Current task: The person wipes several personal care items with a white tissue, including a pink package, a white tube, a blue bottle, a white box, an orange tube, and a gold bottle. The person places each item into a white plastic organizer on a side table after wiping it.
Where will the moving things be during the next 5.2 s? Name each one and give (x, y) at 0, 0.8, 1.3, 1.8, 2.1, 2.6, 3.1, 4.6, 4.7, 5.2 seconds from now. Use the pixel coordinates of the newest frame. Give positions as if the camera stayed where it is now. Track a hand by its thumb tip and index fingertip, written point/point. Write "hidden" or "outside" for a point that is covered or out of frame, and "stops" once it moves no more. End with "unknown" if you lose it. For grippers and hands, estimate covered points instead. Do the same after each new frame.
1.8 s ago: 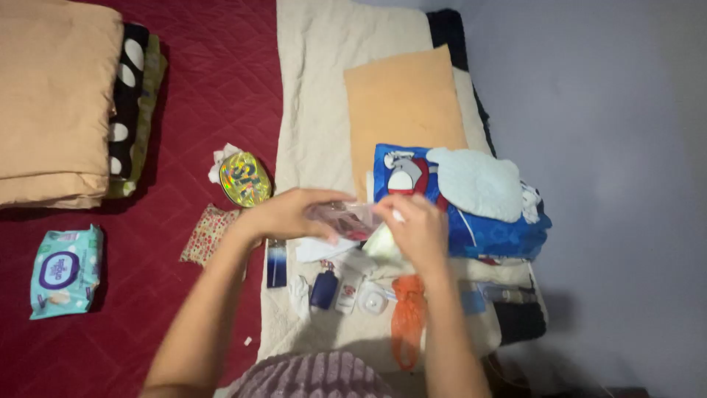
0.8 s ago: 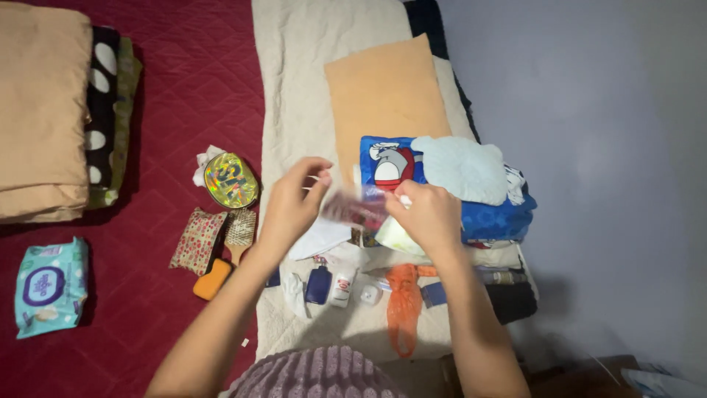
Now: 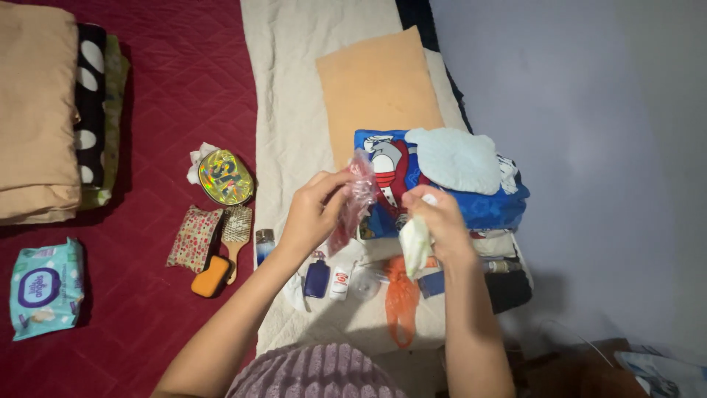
pink plastic package: (352, 201) (348, 193) (341, 218) (336, 208) (340, 199) (323, 202) (341, 198) outside outside outside
white and green wrapped pad: (415, 243) (389, 240) (379, 178) (358, 180) (349, 185) hidden hidden hidden hidden hidden
white tissue: (430, 200) (412, 211) (413, 183) (388, 186) (361, 205) (382, 215) (391, 198) outside outside outside
left hand: (348, 190)/(353, 178) (320, 188)/(325, 178) (331, 196)/(343, 184) (333, 191)/(343, 181) (336, 189)/(348, 183) (308, 167)/(325, 165) (344, 238)/(354, 198) outside outside outside
right hand: (406, 198)/(406, 202) (392, 205)/(390, 202) (392, 184)/(399, 172) (378, 190)/(370, 178) (355, 199)/(348, 186) (360, 219)/(342, 192) (361, 205)/(384, 191) outside outside outside

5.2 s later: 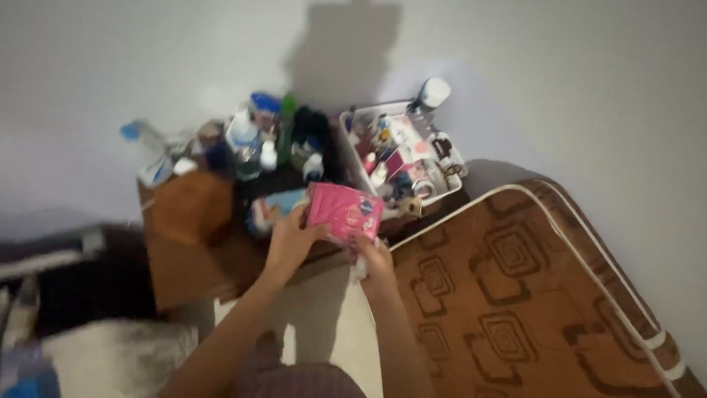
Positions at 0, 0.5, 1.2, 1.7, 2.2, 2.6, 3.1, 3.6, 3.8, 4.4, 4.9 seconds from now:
pink plastic package: (344, 213) (427, 176) (381, 204) (387, 200) (385, 192) stops
white tissue: (359, 268) (449, 187) hidden hidden (328, 153) outside outside outside outside outside outside
left hand: (327, 226)/(317, 205) (386, 175)/(379, 170) (393, 196)/(395, 191) (388, 195)/(385, 187) (325, 157)/(324, 153) outside outside outside outside outside outside
right hand: (356, 231)/(353, 230) (449, 156)/(454, 164) (401, 192)/(405, 184) (412, 170)/(413, 164) (340, 126)/(321, 126) outside outside outside outside outside outside

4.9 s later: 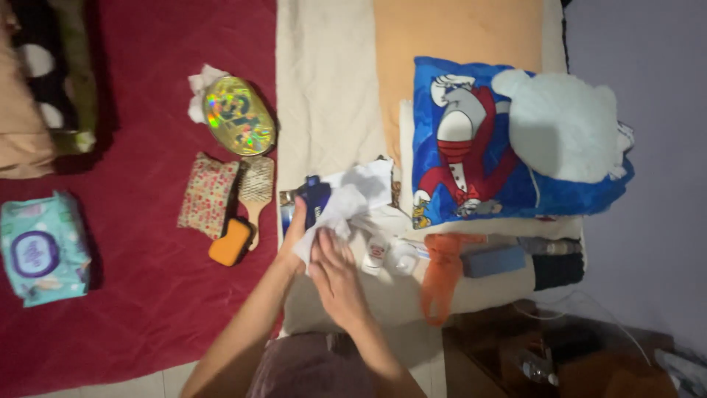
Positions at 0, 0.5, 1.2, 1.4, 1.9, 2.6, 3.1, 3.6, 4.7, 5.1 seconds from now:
white tissue: (335, 219) (330, 223) (359, 274) (380, 277) (554, 352) outside outside outside outside outside
small dark blue bottle: (313, 201) (320, 231) (347, 271) (381, 279) outside outside outside outside outside outside
left hand: (298, 199)/(336, 208) (312, 214)/(323, 236) (364, 232)/(390, 219) (414, 251)/(407, 264) outside outside outside outside outside outside
right hand: (318, 264)/(321, 237) (339, 207)/(338, 198) (380, 243)/(375, 224) (392, 242)/(376, 228) (561, 392)/(540, 369) outside outside outside outside outside

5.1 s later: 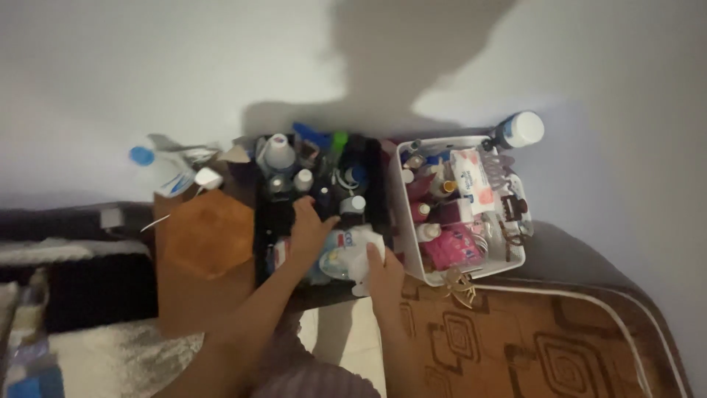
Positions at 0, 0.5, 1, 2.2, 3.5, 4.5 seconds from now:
white tissue: (362, 256) (293, 283) outside outside hidden outside
left hand: (338, 218)/(311, 200) (275, 295)/(278, 286) outside outside outside outside
right hand: (371, 249)/(366, 251) (324, 276)/(286, 266) outside outside unknown

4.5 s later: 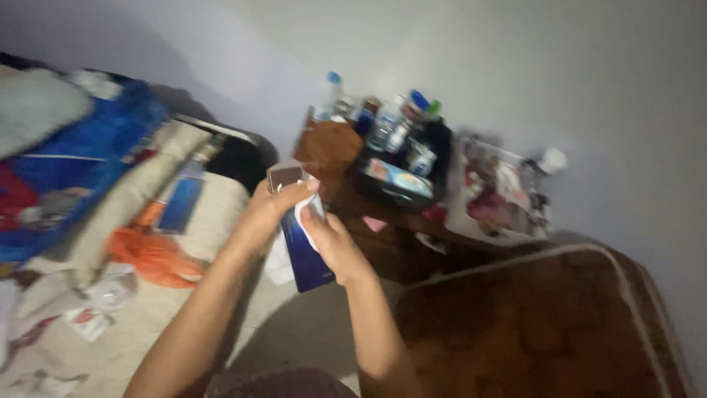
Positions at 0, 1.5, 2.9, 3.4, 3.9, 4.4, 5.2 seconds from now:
white tissue: (305, 221) (445, 126) (461, 129) (456, 183) (452, 199) (445, 194) (363, 191)
tall blue gradient bottle with metallic cap: (302, 230) (450, 58) (452, 18) (417, 123) (415, 125) (415, 128) hidden
left hand: (310, 189)/(304, 164) (443, 75)/(456, 75) (450, 95)/(445, 80) (411, 166)/(408, 150) (410, 162)/(404, 145) (413, 166)/(402, 147) (359, 182)/(354, 189)
right hand: (309, 211)/(294, 218) (458, 132)/(442, 133) (464, 125)/(461, 125) (461, 180)/(464, 183) (457, 196)/(458, 196) (451, 191)/(449, 194) (383, 186)/(376, 183)

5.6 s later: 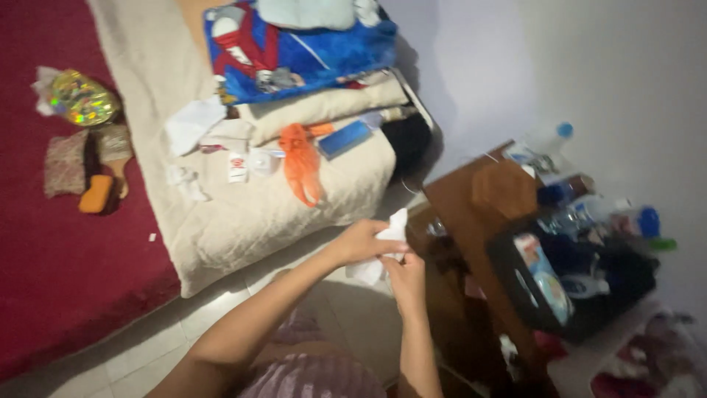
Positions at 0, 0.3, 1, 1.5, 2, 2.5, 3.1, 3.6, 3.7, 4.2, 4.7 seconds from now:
white tissue: (383, 245) (327, 230) (276, 159) (274, 162) (278, 116) (320, 140) (345, 160) (359, 162) (394, 183) (494, 283) (538, 295)
white bottle with red logo: (237, 165) (237, 165) (234, 191) (233, 172) (267, 130) (289, 180) (312, 183) (393, 231) (409, 241) (493, 292) (524, 245)
left hand: (402, 249)/(393, 244) (304, 238)/(301, 227) (238, 201)/(232, 200) (229, 177)/(229, 181) (247, 142)/(260, 142) (268, 164)/(282, 179) (290, 178)/(285, 178) (327, 177)/(343, 178) (338, 193)/(350, 188) (442, 276)/(442, 276) (492, 228)/(499, 222)
right hand: (383, 257)/(383, 250) (358, 225)/(353, 218) (290, 163)/(283, 162) (279, 165)/(276, 167) (283, 122)/(274, 119) (333, 156)/(330, 137) (367, 160)/(373, 154) (301, 196)/(337, 170) (339, 210)/(381, 195) (473, 284)/(492, 280) (566, 286)/(581, 295)

